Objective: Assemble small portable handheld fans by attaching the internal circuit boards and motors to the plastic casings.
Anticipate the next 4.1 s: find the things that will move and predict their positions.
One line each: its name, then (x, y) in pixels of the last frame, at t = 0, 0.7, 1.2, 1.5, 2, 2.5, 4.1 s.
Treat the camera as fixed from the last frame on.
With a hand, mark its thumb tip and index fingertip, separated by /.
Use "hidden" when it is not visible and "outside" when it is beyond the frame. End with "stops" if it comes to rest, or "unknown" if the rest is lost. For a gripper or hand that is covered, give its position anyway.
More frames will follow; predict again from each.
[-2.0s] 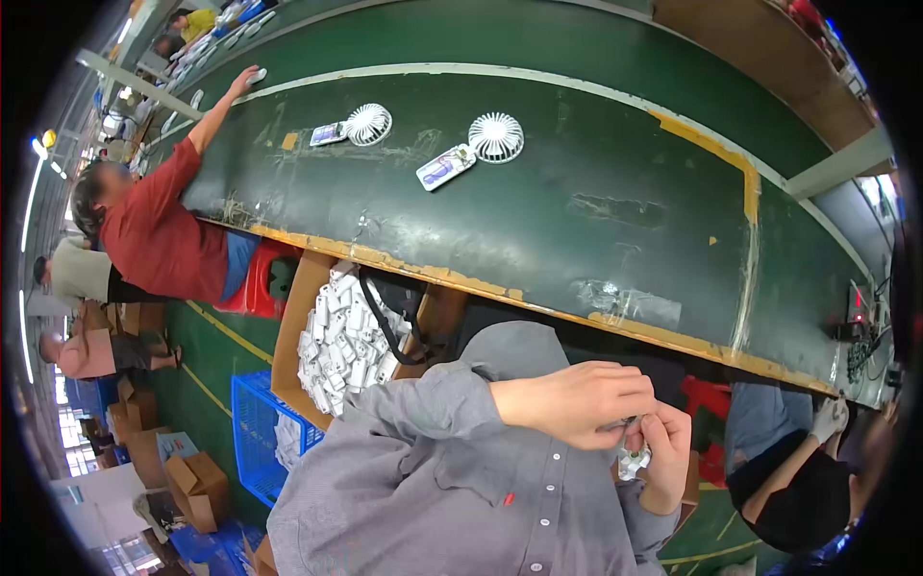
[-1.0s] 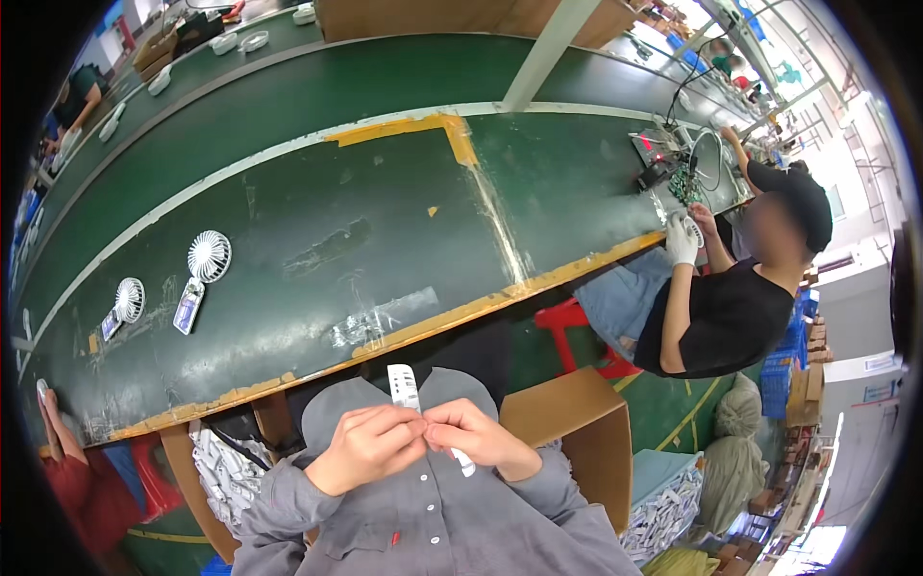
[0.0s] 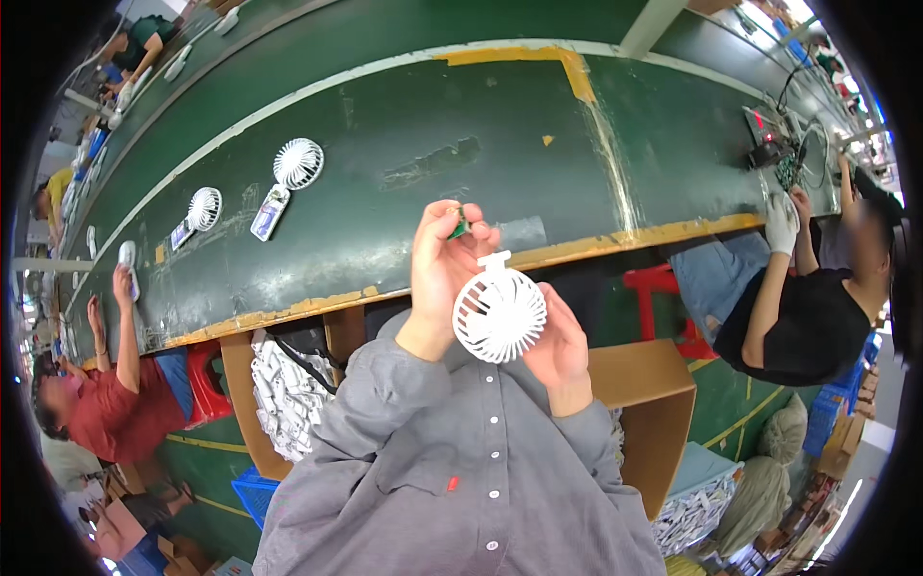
white fan head with circuit board: (499, 312) (617, 208) (692, 143) (692, 143) (692, 143) hidden hidden
white fan head with circuit board: (298, 163) (291, 167) (394, 203) (433, 216) (502, 262) (358, 279) (364, 429)
fan handle casing with purple battery: (270, 213) (267, 203) (422, 259) (474, 251) (536, 248) (507, 288) hidden
left hand: (450, 215)/(452, 211) (276, 199)/(252, 183) (385, 219)/(393, 166) (439, 240)/(447, 185) (498, 296)/(493, 237) (398, 290)/(368, 237) (406, 327)/(406, 325)
right hand: (555, 302)/(526, 279) (651, 212)/(643, 193) (651, 163)/(658, 148) (476, 273)/(488, 242) (518, 273)/(560, 229) (552, 227)/(494, 279) (498, 323)/(513, 356)

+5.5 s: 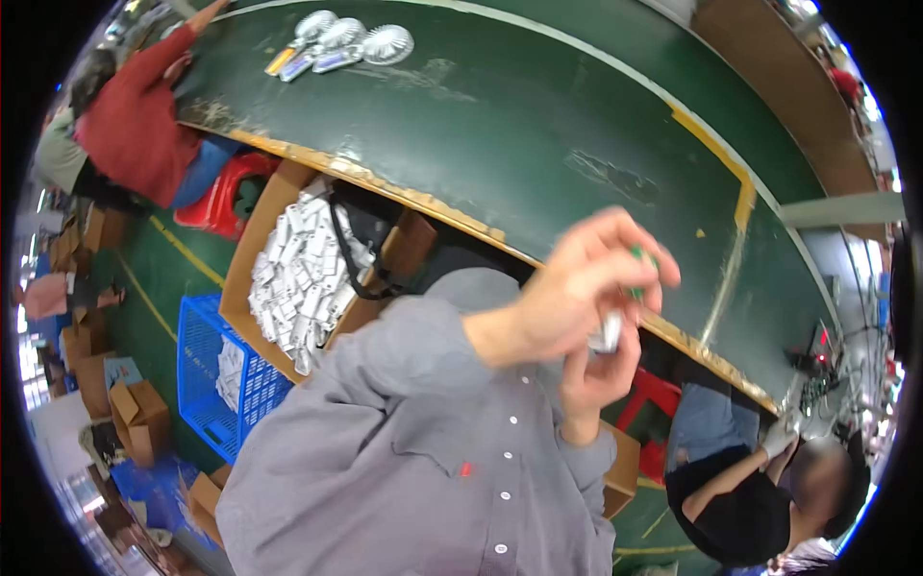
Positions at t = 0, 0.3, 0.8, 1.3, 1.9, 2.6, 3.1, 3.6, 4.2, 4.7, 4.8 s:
white fan head with circuit board: (604, 331) (606, 269) (706, 284) (773, 324) stops
white fan head with circuit board: (387, 45) (387, 45) (357, 57) (487, 72) (629, 199) (641, 280) (597, 304) (579, 338) (609, 326) (617, 271) (635, 302)
fan handle casing with purple battery: (337, 59) (337, 59) (311, 70) (434, 90) (583, 219) (630, 345) (615, 394) (592, 420) (590, 459) hidden hidden
white fan head with circuit board: (342, 33) (342, 33) (319, 41) (433, 54) (589, 153) stops
fan handle casing with purple battery: (298, 63) (298, 63) (290, 62) (392, 73) (556, 181) (554, 193) stops
white fan head with circuit board: (316, 24) (316, 24) (297, 30) (350, 28) (545, 95) stops
fan handle casing with yellow battery: (281, 59) (281, 59) (274, 53) (341, 64) (526, 145) stops
left hand: (644, 263)/(647, 250) (456, 57)/(436, 21) (318, 63)/(296, 47) (419, 86)/(382, 62) (577, 226)/(575, 184) (641, 336)/(647, 325) (619, 365)/(648, 358) (590, 393)/(598, 387) (581, 338)/(586, 332) (562, 207)/(562, 192) (586, 227)/(587, 211)
right hand: (575, 340)/(617, 311) (653, 289)/(630, 253) (729, 309)/(726, 297) (759, 325)/(772, 321) (586, 311)/(606, 295) (641, 341)/(644, 317) (632, 366)/(621, 352) (598, 399)/(591, 395) (604, 456)/(597, 458) (573, 469)/(588, 469) (589, 430)/(621, 424)

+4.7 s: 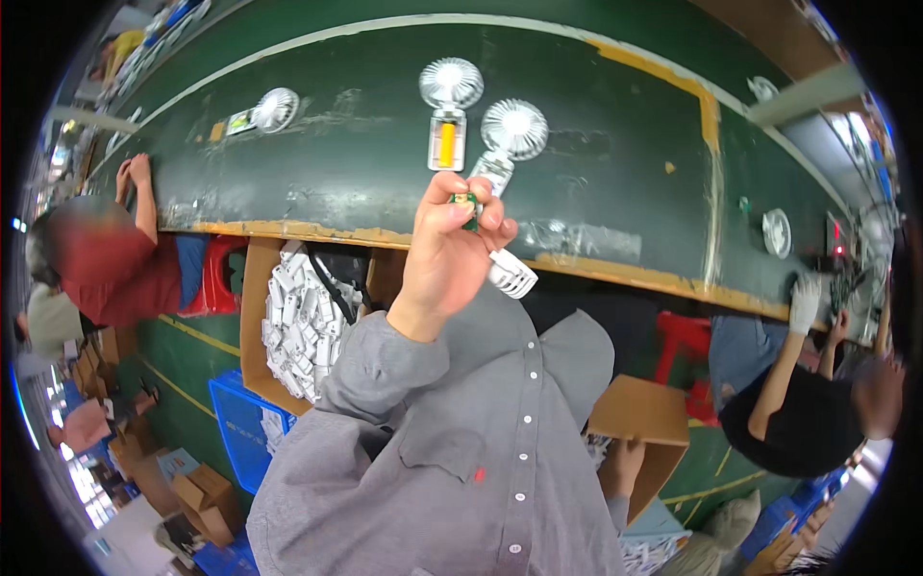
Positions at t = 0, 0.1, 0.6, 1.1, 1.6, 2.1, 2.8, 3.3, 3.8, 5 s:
white fan head with circuit board: (511, 274) (570, 304) (636, 302) (695, 270) (714, 238) (776, 237) (776, 237) hidden hidden hidden
white fan head with circuit board: (513, 130) (513, 130) (513, 130) (524, 150) (520, 147) (550, 193) hidden hidden hidden hidden
fan handle casing with purple battery: (489, 176) (489, 176) (489, 176) (515, 220) (543, 218) (604, 266) hidden hidden hidden hidden
left hand: (464, 210)/(458, 194) (498, 219)/(494, 201) (517, 171)/(499, 124) (513, 212)/(500, 196) (533, 200)/(522, 194) (591, 244)/(584, 242) (560, 274)/(573, 243) (551, 271)/(564, 245) (551, 268)/(564, 244) (539, 257)/(555, 231)
right hand: (619, 434)/(634, 429) (615, 395)/(647, 379) (663, 305)/(633, 268) (717, 294)/(704, 261) (710, 250)/(719, 237) (589, 268)/(607, 241) (568, 307)/(578, 291) (673, 382)/(672, 377) (643, 403)/(642, 399) (658, 331)/(657, 329)

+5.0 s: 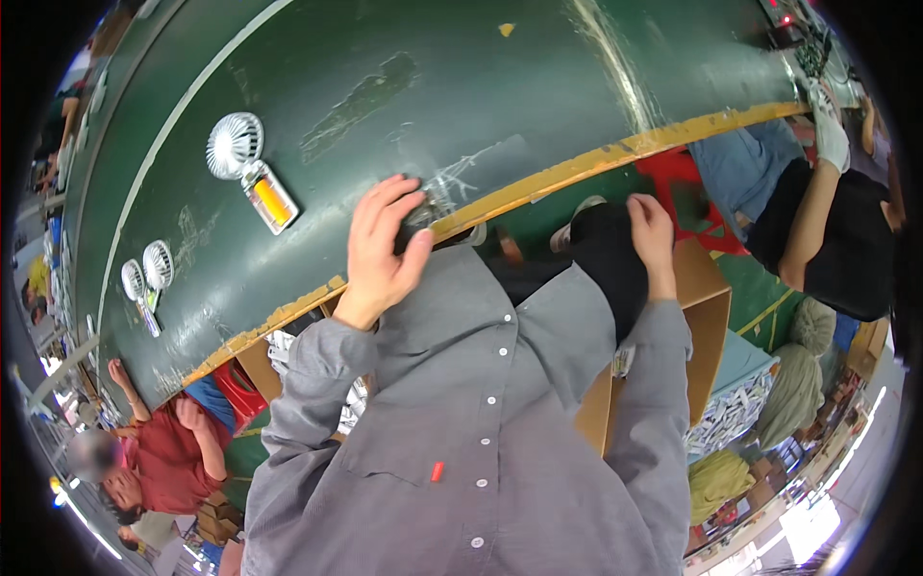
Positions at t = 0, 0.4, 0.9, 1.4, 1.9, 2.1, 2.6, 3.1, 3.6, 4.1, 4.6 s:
white fan head with circuit board: hidden hidden hidden hidden hidden hidden hidden (609, 302) (544, 322) (343, 249) (420, 306)
fan handle casing with purple battery: hidden hidden hidden hidden hidden hidden hidden (600, 286) (516, 309) (514, 418) (497, 426)
left hand: (426, 232)/(422, 197) (407, 247)/(390, 199) (412, 274)/(363, 217) (443, 294)/(387, 233) (449, 288)/(392, 228) (453, 288)/(396, 229) (452, 262)/(417, 205) (532, 291)/(540, 241) (538, 329)/(553, 275) (488, 390)/(503, 392) (482, 393)/(500, 400)
right hand: (634, 202)/(633, 199) (574, 204)/(577, 199) (544, 167)/(545, 164) (456, 116)/(455, 112) (457, 151)/(457, 146) (468, 163)/(467, 158) (535, 191)/(535, 185) (651, 314)/(663, 300) (616, 336)/(626, 313) (518, 307)/(446, 290) (506, 374)/(492, 366)

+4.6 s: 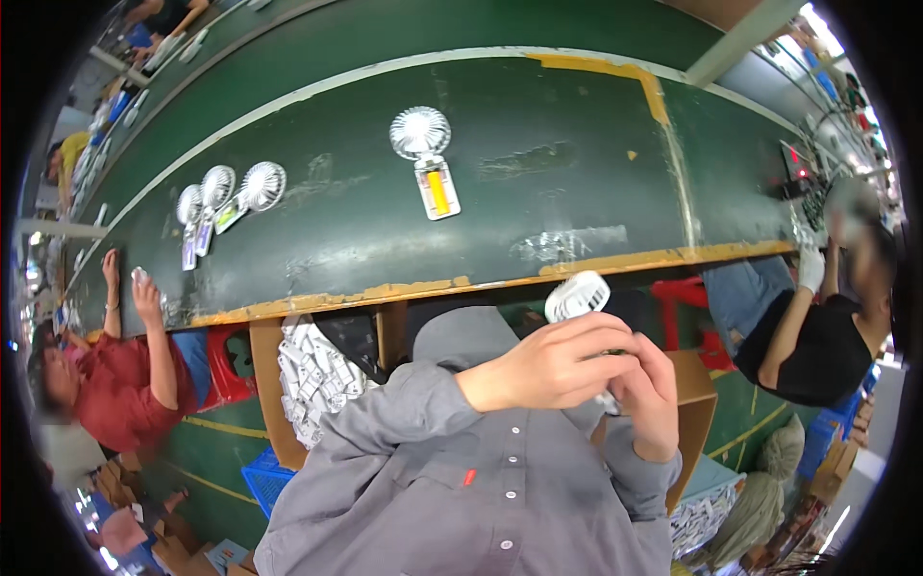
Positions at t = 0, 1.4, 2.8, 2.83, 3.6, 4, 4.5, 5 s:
white fan head with circuit board: (577, 298) (596, 313) (685, 320) (684, 321) (721, 239) (729, 206) (737, 211) hidden
fan handle casing with purple battery: (609, 399) (644, 468) hidden hidden hidden hidden hidden hidden
white fan head with circuit board: (420, 132) (420, 132) (420, 132) (420, 132) (420, 132) (420, 132) (420, 132) (484, 145)
fan handle casing with yellow battery: (437, 190) (437, 190) (437, 190) (437, 190) (437, 190) (437, 190) (437, 190) (482, 207)
left hand: (603, 371)/(631, 362) (589, 356)/(598, 351) (451, 212)/(444, 179) (451, 212)/(445, 179) (446, 220)/(445, 185) (446, 223)/(447, 185) (448, 227)/(450, 182) (479, 218)/(476, 177)
right hand: (621, 359)/(610, 354) (647, 453)/(643, 460) (719, 346)/(704, 304) (718, 346)/(703, 304) (742, 252)/(732, 230) (749, 213)/(741, 203) (747, 216)/(752, 226) (609, 292)/(621, 273)

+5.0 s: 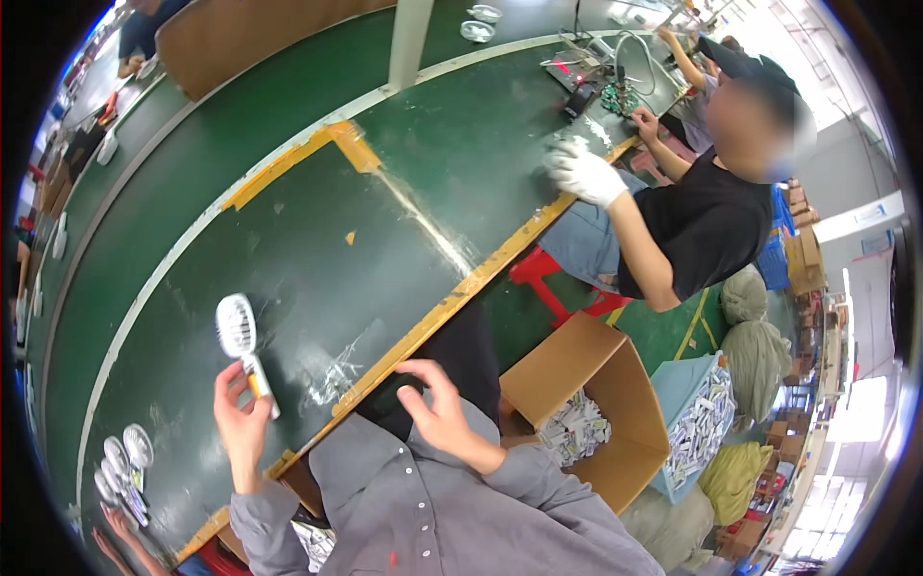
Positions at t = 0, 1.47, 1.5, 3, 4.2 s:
white fan head with circuit board: (236, 325) (318, 430) (317, 428) hidden hidden
fan handle casing with yellow battery: (261, 387) (337, 444) (336, 443) (426, 471) (417, 486)
left hand: (264, 398)/(244, 363) (344, 468)/(315, 444) (345, 468)/(316, 445) (356, 476)/(351, 469) (394, 499)/(394, 496)
right hand: (408, 385)/(410, 358) (315, 460)/(307, 419) (315, 458)/(308, 417) (404, 465)/(396, 453) (397, 501)/(409, 499)

